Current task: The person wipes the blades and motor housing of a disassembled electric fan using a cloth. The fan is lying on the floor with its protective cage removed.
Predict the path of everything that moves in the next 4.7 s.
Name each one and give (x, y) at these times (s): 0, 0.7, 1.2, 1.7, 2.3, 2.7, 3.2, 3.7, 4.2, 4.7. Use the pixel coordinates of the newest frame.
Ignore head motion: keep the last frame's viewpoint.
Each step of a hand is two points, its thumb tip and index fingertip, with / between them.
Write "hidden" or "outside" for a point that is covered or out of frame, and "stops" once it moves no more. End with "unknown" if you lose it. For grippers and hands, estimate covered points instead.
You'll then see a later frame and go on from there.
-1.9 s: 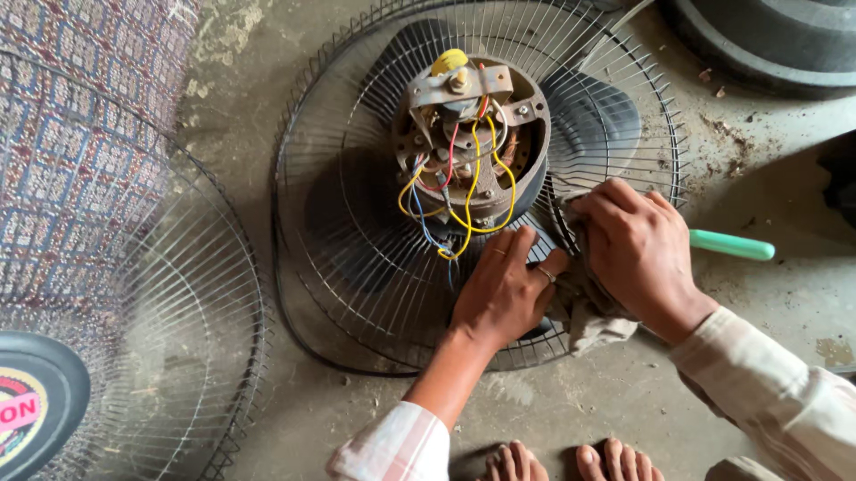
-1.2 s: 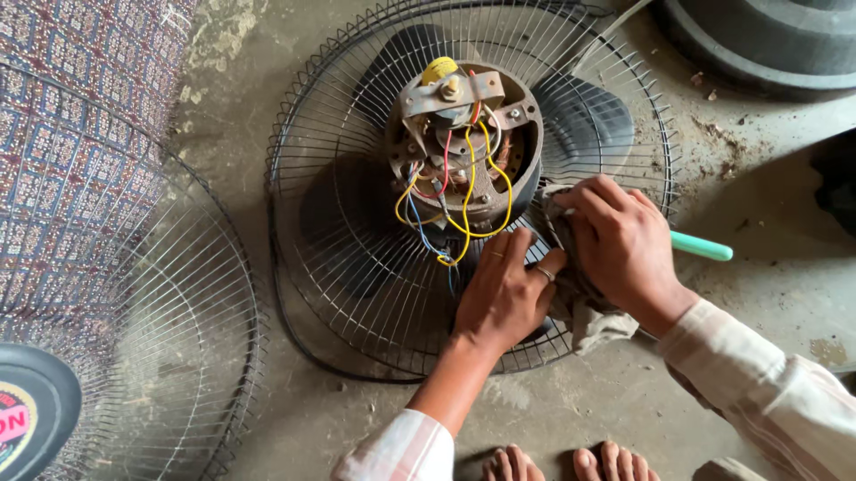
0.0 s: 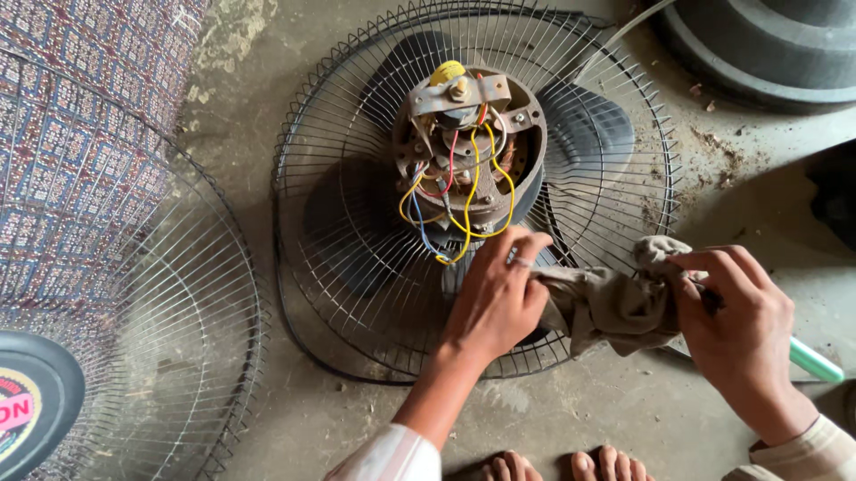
grey-beige cloth: (615, 302) (599, 313) (630, 274) (547, 294) (628, 313) (694, 294) (623, 287) (600, 291) (593, 312) (601, 315)
mint green handled brush: (812, 359) (788, 347) (823, 280) (713, 317) (806, 322) (762, 263) (785, 297) (734, 324) (711, 283) (732, 287)
left hand: (537, 280)/(547, 242) (437, 365)/(415, 326) (433, 394)/(422, 379) (476, 366)/(443, 370) (417, 329)/(405, 336) (381, 314)/(366, 309) (393, 312)/(378, 305) (531, 266)/(530, 221) (524, 277)/(529, 234) (522, 276)/(528, 235)
right hand: (680, 280)/(674, 261) (672, 272)/(664, 254) (689, 223)/(681, 208) (565, 311)/(560, 282) (629, 335)/(609, 312) (707, 265)/(704, 247) (634, 251)/(629, 229) (626, 271)/(612, 253) (594, 248)/(577, 229) (606, 238)/(588, 222)

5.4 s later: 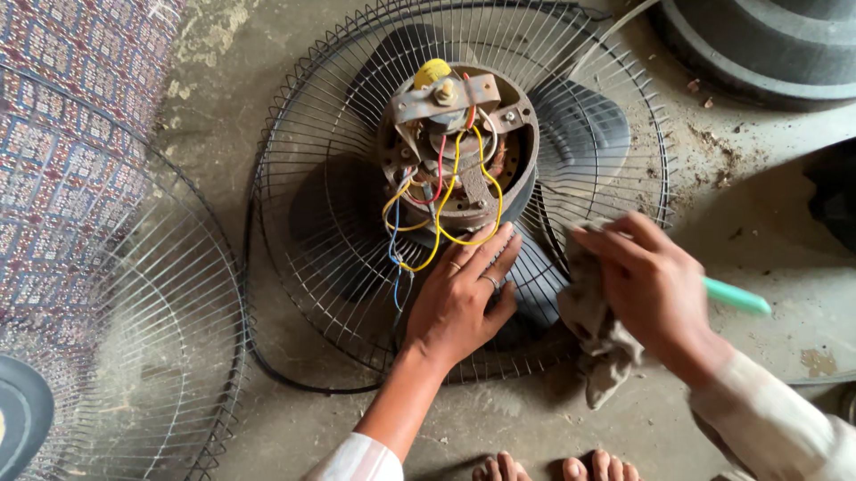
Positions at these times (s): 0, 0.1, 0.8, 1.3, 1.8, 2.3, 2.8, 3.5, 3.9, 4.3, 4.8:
mint green handled brush: (734, 297) (720, 267) (725, 267) (755, 302) (778, 335) (732, 288) (745, 318) (766, 335) (752, 308) (753, 300) (749, 339)
right hand: (600, 247)/(581, 234) (584, 241)/(561, 226) (579, 243)/(561, 230) (602, 264)/(585, 249) (625, 283)/(610, 267) (596, 247)/(579, 234) (609, 252)/(595, 245) (615, 282)/(602, 268) (599, 260)/(588, 249) (600, 259)/(583, 247) (597, 298)/(583, 284)

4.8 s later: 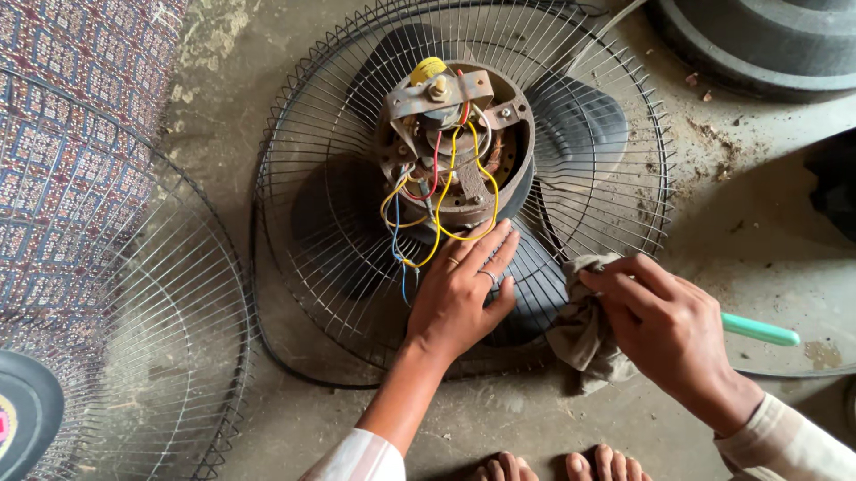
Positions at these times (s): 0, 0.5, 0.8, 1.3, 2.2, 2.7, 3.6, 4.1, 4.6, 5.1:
mint green handled brush: (757, 330) (740, 329) (719, 311) (717, 299) (726, 320) (740, 324) (741, 300) (732, 317) (791, 337) (704, 296)
right hand: (602, 291)/(588, 277) (596, 277)/(578, 254) (582, 264)/(566, 248) (579, 256)/(558, 240) (587, 270)/(571, 254) (596, 279)/(580, 263) (592, 263)/(570, 248) (592, 268)/(574, 252) (621, 285)/(605, 271) (567, 256)/(551, 240)

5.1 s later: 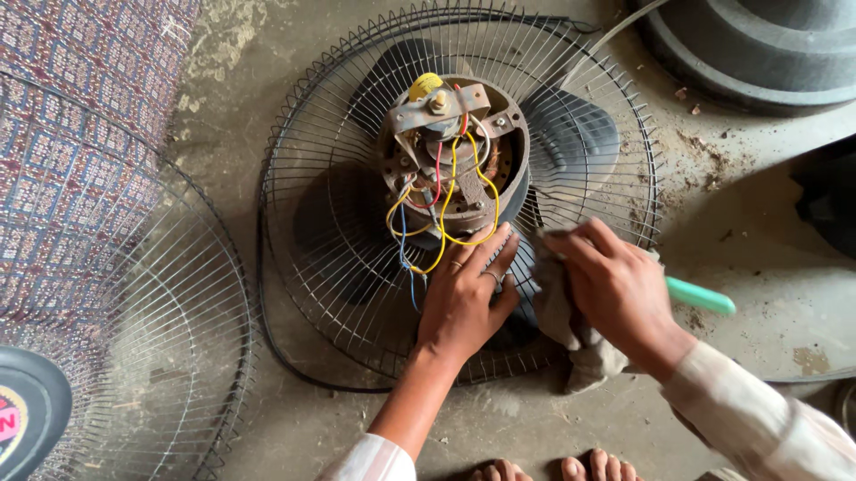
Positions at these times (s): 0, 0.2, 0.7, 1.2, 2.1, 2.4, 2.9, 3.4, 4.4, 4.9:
grey-beige cloth: (572, 321) (590, 331) (568, 317) (576, 318) (585, 302) (620, 249) (627, 248) (601, 324) (590, 269) (610, 276)
mint green handled brush: (698, 295) (761, 356) (711, 328) (715, 312) (782, 327) (752, 320) (800, 282) (726, 368) (675, 266) (651, 299)
left hand: (509, 279)/(516, 239) (508, 275)/(515, 239) (511, 279)/(516, 240) (517, 274)/(517, 233) (492, 361)/(475, 304) (506, 326)/(502, 273) (372, 361)/(388, 314) (556, 370)/(554, 344) (565, 325)/(569, 302) (594, 288)/(565, 247)
right hand: (566, 258)/(551, 242) (617, 302)/(602, 287) (582, 278)/(568, 260) (582, 271)/(570, 256) (622, 273)/(607, 247) (650, 272)/(609, 226) (677, 251)/(661, 215) (675, 312)/(647, 296) (637, 242)/(639, 217) (674, 268)/(663, 237)

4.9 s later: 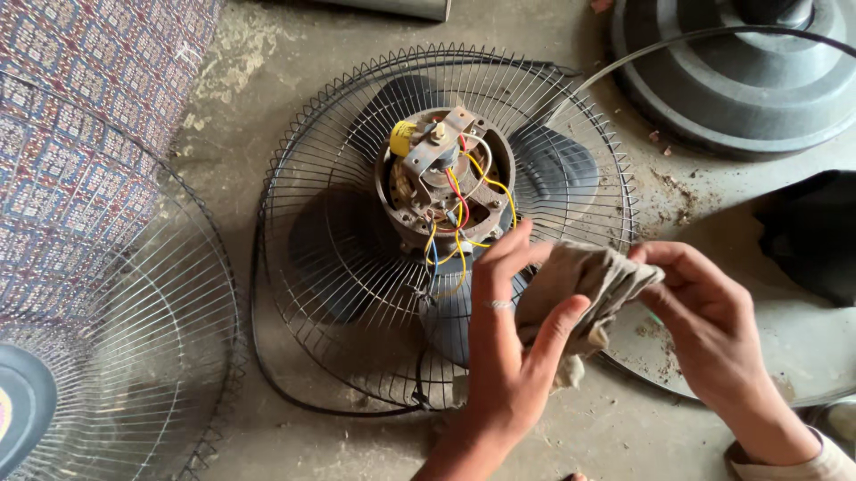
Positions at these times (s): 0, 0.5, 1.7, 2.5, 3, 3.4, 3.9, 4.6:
grey-beige cloth: (586, 291) (573, 253) (557, 259) (612, 341) (591, 348) (585, 360) (586, 366) (587, 369)
mint green handled brush: (623, 317) (598, 351) (587, 358) (735, 309) (715, 295) (702, 248) (726, 277) (695, 255)
fan head with motor, blades and rear grille: (445, 211) (445, 211) (445, 211) (447, 208) (448, 203) (453, 200) (459, 198) (447, 208)
left hand: (571, 298)/(545, 261) (585, 282)/(547, 233) (558, 305)/(534, 246) (503, 280)/(509, 240) (499, 299)/(504, 256) (500, 304)/(506, 259) (497, 300)/(505, 258) (493, 301)/(501, 261)
right hand: (643, 288)/(633, 259) (594, 260)/(584, 246) (571, 291)/(550, 270) (624, 258)/(632, 233) (610, 255)/(615, 245) (596, 236)/(592, 225) (619, 252)/(620, 242) (592, 249)/(586, 232)

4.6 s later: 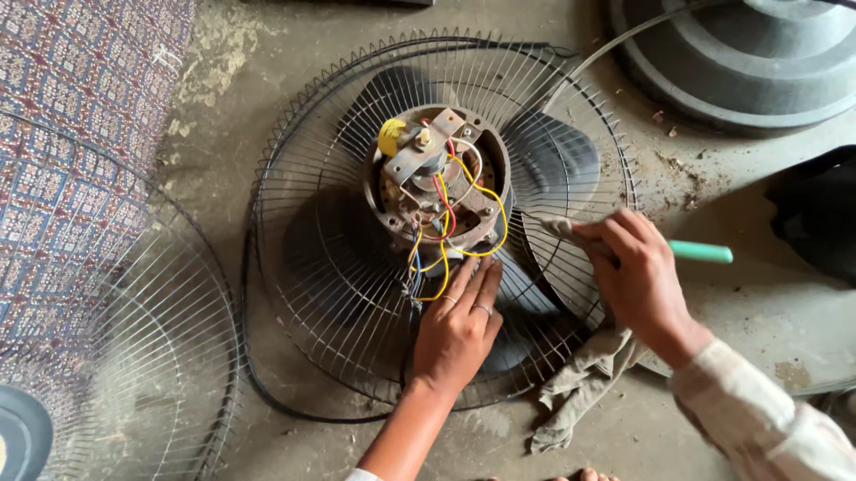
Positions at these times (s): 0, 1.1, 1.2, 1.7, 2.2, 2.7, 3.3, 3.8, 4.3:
grey-beige cloth: (588, 371) (588, 386) (587, 381) (576, 383) stops
mint green handled brush: (700, 251) (710, 305) (667, 273) (705, 318) (722, 338) (684, 313) (667, 300) (673, 285) (691, 310)
right hand: (591, 246)/(584, 229) (602, 276)/(604, 260) (566, 263)/(556, 242) (599, 276)/(600, 266) (615, 306)/(606, 280) (585, 288)/(579, 266) (564, 280)/(555, 258) (566, 268)/(555, 245) (587, 269)/(587, 253)

